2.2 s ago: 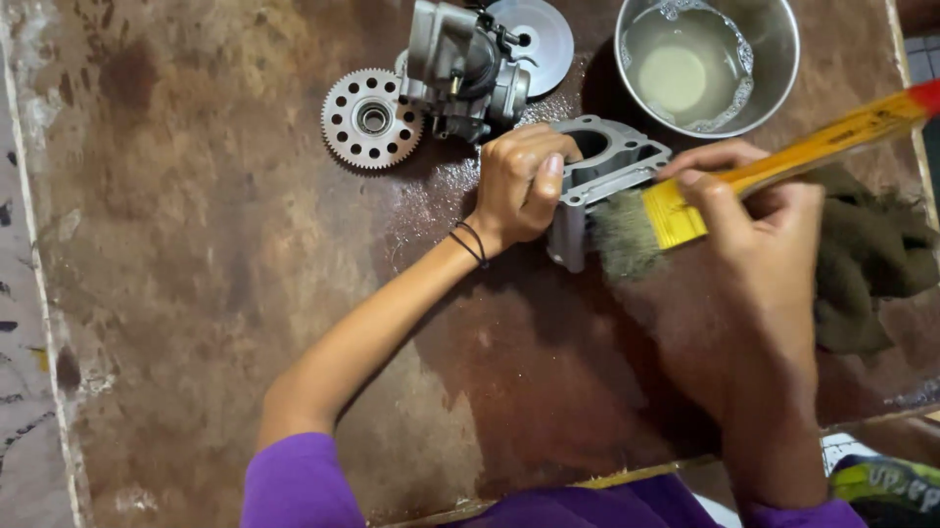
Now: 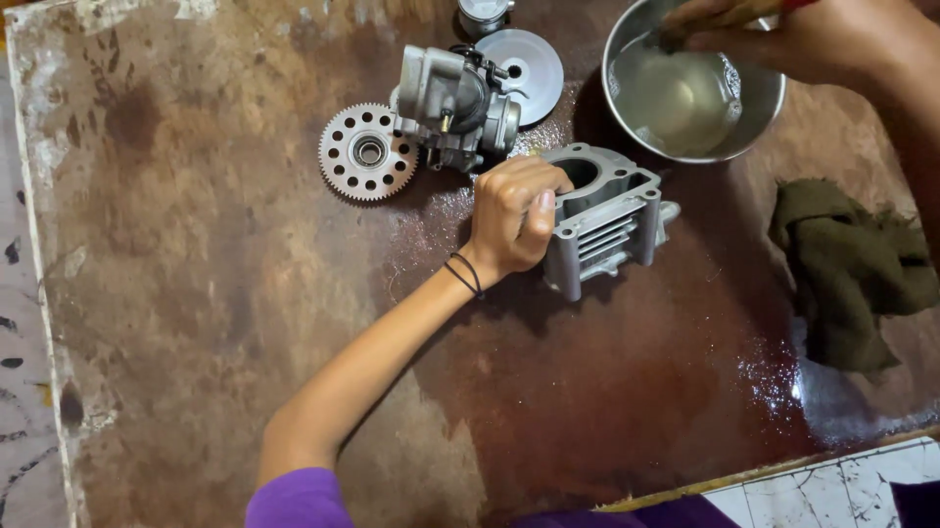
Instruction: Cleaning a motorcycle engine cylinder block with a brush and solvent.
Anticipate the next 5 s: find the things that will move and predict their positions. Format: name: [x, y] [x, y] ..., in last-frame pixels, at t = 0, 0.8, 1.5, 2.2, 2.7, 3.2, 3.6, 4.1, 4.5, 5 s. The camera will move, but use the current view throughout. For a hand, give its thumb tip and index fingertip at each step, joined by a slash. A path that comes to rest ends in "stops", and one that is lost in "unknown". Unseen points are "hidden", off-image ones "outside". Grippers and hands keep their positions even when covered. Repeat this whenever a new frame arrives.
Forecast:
grey finned engine cylinder block: [605, 217] [603, 216] [603, 220] [581, 214] [581, 220] [581, 215] [584, 217] [587, 217] [583, 215] [591, 209]
yellow paintbrush with red tip: [734, 15] [700, 44] [723, 39] hidden hidden hidden [816, 19] [807, 37] [762, 255] [664, 362]
left hand: [553, 196]/[555, 195] [553, 195]/[555, 196] [554, 200]/[553, 200] [519, 162]/[542, 180] [518, 174]/[541, 186] [522, 169]/[543, 182] [527, 172]/[545, 181] [527, 171]/[546, 184] [529, 171]/[549, 183] [536, 165]/[550, 175]
right hand: [688, 45]/[665, 21] [698, 85]/[719, 62] [695, 87]/[689, 63] unknown

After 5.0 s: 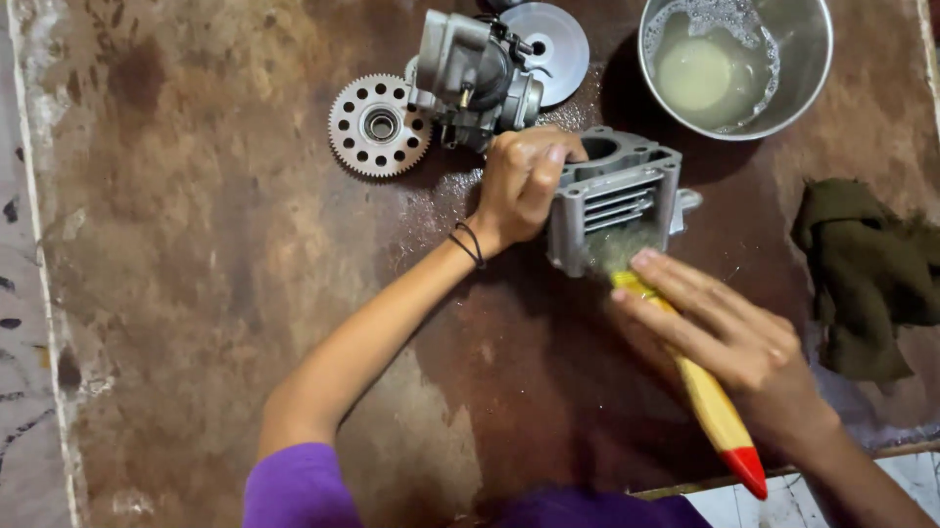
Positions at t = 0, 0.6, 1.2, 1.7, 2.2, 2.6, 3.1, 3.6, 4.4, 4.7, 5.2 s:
yellow paintbrush with red tip: [684, 359] [691, 358] [648, 371] [692, 340] [755, 314] [725, 328] [783, 286] [713, 347] [790, 280] [790, 284] [734, 330]
right hand: [645, 331]/[626, 292] [648, 326]/[613, 285] [595, 314]/[592, 277] [632, 293]/[649, 253] [678, 265]/[692, 233] [653, 274]/[668, 240] [701, 245]/[707, 230] [642, 288]/[648, 266] [726, 233]/[728, 222] [731, 235]/[731, 224] [649, 300]/[649, 253]

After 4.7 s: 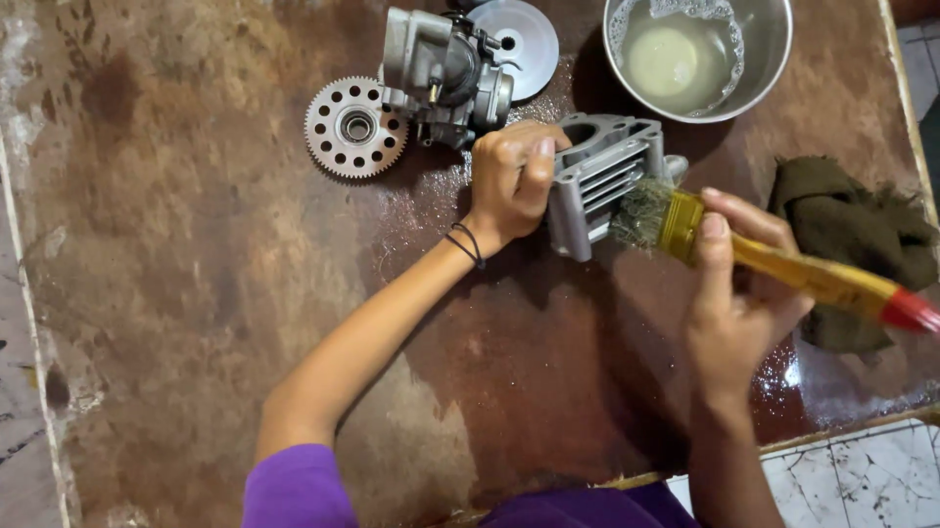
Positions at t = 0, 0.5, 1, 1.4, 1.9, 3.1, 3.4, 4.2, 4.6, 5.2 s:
grey finned engine cylinder block: [608, 180] [594, 190] [591, 190] [593, 188] [596, 185] [589, 200] [544, 211] [508, 218] stops
yellow paintbrush with red tip: [774, 263] [722, 311] [754, 304] [682, 327] [662, 334] [799, 280] [765, 261] [731, 258] [735, 234] [739, 206]
left hand: [551, 144]/[557, 156] [535, 145]/[551, 156] [535, 139]/[547, 154] [533, 140]/[550, 155] [540, 141]/[553, 153] [543, 143]/[554, 162] [495, 154]/[511, 172] [444, 164]/[477, 181] [456, 171]/[478, 182] [455, 171]/[481, 186]
right hand: [714, 217]/[714, 207] [638, 286]/[635, 240] [713, 267]/[719, 234] [602, 339]/[635, 259] [610, 285]/[633, 259] [758, 227]/[759, 201] [676, 231]/[653, 205] [639, 229]/[615, 209] [649, 235]/[619, 216] [645, 204]/[615, 186]

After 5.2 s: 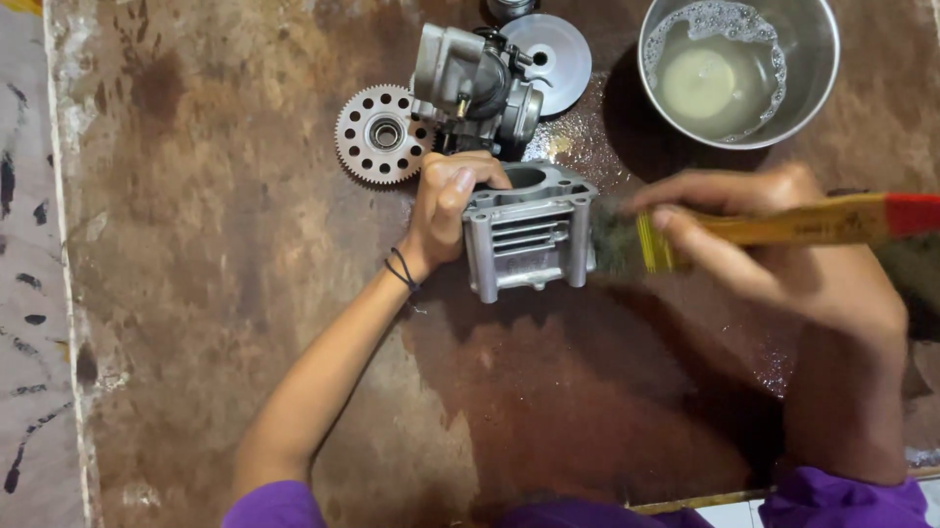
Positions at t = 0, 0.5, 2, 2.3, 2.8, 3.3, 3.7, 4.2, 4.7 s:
yellow paintbrush with red tip: [764, 230] [765, 230] [766, 246] [772, 236] [767, 246] [766, 292] [719, 315] [713, 282] [712, 408]
left hand: [471, 179]/[500, 192] [472, 180]/[497, 194] [472, 183]/[499, 193] [471, 185]/[496, 195] [476, 184]/[500, 196] [472, 176]/[499, 191] [484, 146]/[508, 185] [485, 145]/[509, 186] [497, 164]/[509, 154]
right hand: [662, 222]/[634, 201] [671, 214]/[646, 192] [668, 229]/[637, 206] [681, 209]/[651, 183] [681, 221]/[653, 186] [663, 289]/[623, 262] [607, 267]/[587, 220] [605, 250]/[580, 213] [642, 333]/[651, 293]

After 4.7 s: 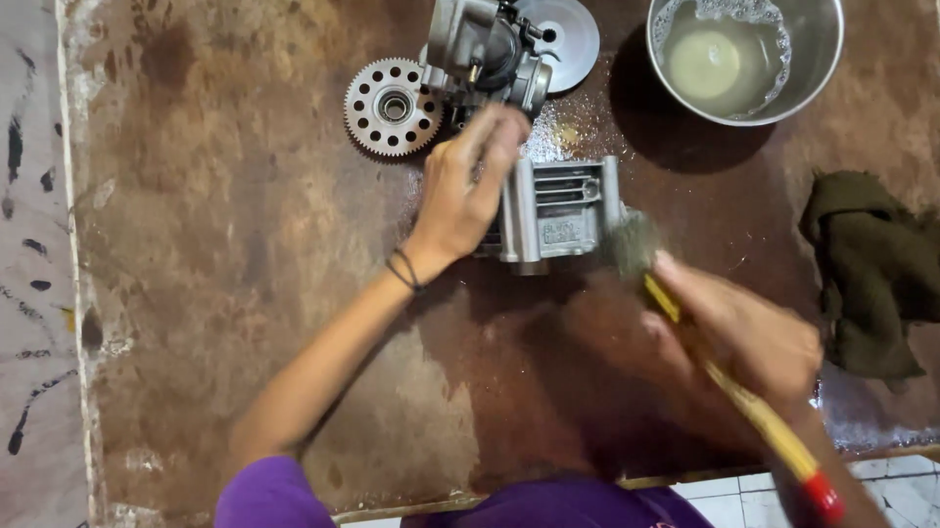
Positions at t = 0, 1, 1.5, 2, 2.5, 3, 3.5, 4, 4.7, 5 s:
grey finned engine cylinder block: [555, 211] [566, 234] [557, 237] [561, 210] [568, 198] [584, 195] [596, 197] [593, 186] [578, 199] [577, 199]
yellow paintbrush with red tip: [720, 374] [678, 395] [696, 375] [645, 371] [686, 347] [685, 340] [679, 334] [629, 364] [735, 304] [720, 297]
left hand: [512, 134]/[522, 127] [571, 237]/[539, 169] [561, 260]/[521, 182] [546, 237]/[515, 153] [553, 234]/[525, 146] [601, 229]/[588, 143] [584, 183]/[623, 152] [548, 187]/[556, 208] [557, 190]/[550, 197] [551, 201]/[549, 201]
right hand: [652, 304]/[664, 262] [633, 339]/[647, 307] [647, 316]/[641, 279] [584, 349]/[602, 299] [666, 303]/[646, 254] [647, 294]/[654, 249] [655, 285]/[640, 239] [574, 309]/[591, 264] [666, 258]/[683, 246] [663, 219]/[679, 184]

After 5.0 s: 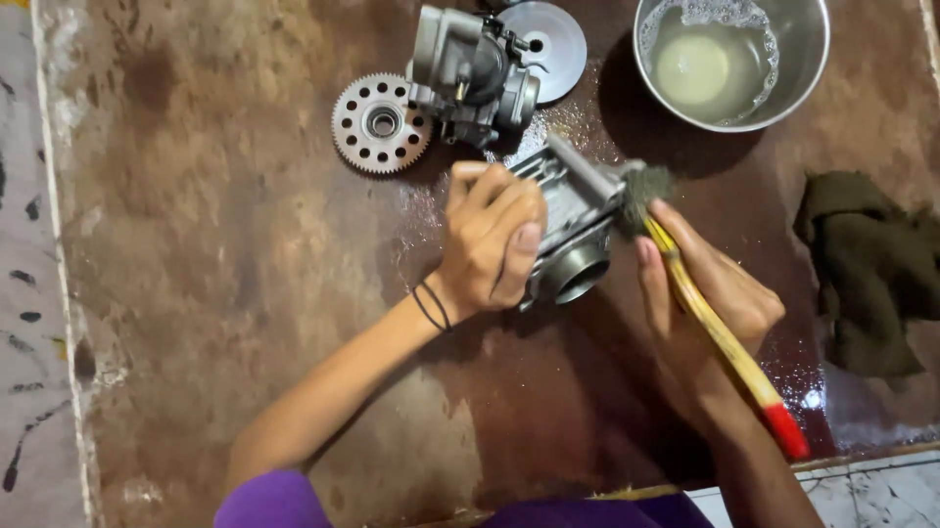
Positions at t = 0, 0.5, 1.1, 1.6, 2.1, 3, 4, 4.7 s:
grey finned engine cylinder block: [561, 220] [558, 211] [569, 207] [555, 264] [548, 268] stops
yellow paintbrush with red tip: [708, 315] [653, 359] [717, 329] [758, 281] [546, 215] [546, 283] [599, 213] [642, 183]
left hand: [535, 224]/[534, 222] [525, 205]/[518, 221] [567, 98]/[536, 159] [515, 144]/[502, 202] [529, 361]/[480, 196] [536, 353]/[492, 196] [544, 345]/[500, 202] [538, 344]/[489, 202]
right hand: [649, 237]/[663, 203] [597, 301]/[601, 264] [635, 277]/[639, 239] [640, 272]/[636, 243] [493, 254]/[521, 238] [505, 270]/[522, 271] [534, 214]/[574, 218] [555, 201]/[617, 205]

